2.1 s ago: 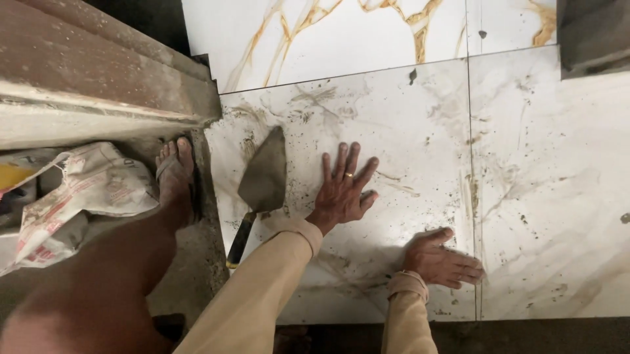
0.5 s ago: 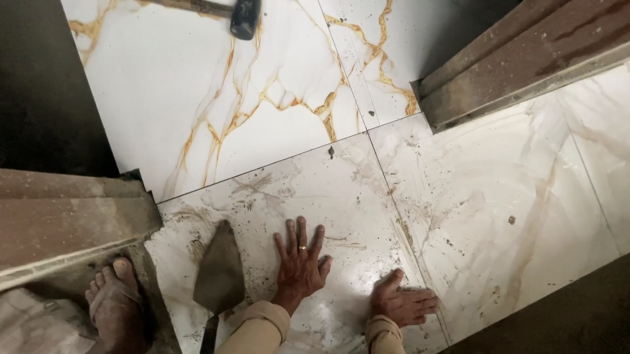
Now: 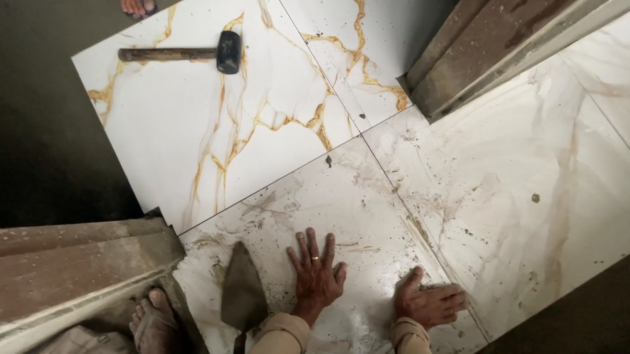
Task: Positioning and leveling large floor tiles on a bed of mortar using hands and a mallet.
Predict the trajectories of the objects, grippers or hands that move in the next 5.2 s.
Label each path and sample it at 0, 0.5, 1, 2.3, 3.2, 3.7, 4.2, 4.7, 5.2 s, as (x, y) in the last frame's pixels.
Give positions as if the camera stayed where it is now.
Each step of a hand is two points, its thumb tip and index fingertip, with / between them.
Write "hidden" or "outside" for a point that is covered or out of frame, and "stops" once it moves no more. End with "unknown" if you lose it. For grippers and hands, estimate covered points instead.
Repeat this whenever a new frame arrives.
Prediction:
right hand: (419, 269)/(461, 289) (421, 269)/(463, 288) (422, 268)/(464, 288) (421, 268)/(462, 288) (409, 261)/(451, 281) (414, 266)/(453, 285) (410, 260)/(450, 282) stops

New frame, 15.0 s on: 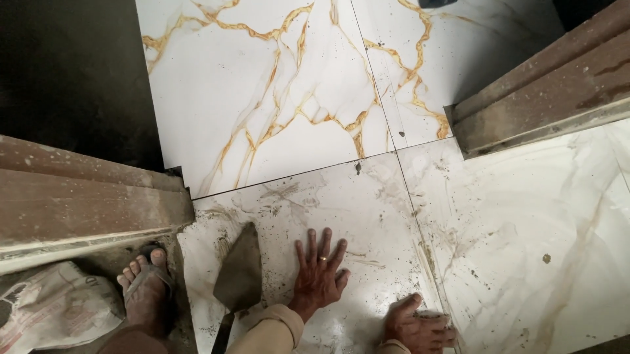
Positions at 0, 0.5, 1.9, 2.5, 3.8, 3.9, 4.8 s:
left hand: (350, 273)/(344, 239) (350, 273)/(345, 239) (349, 267)/(348, 236) (360, 265)/(355, 233) (345, 268)/(341, 236) stops
right hand: (418, 295)/(449, 319) (421, 294)/(446, 317) (413, 287)/(442, 310) (418, 287)/(449, 310) (412, 286)/(441, 308) stops

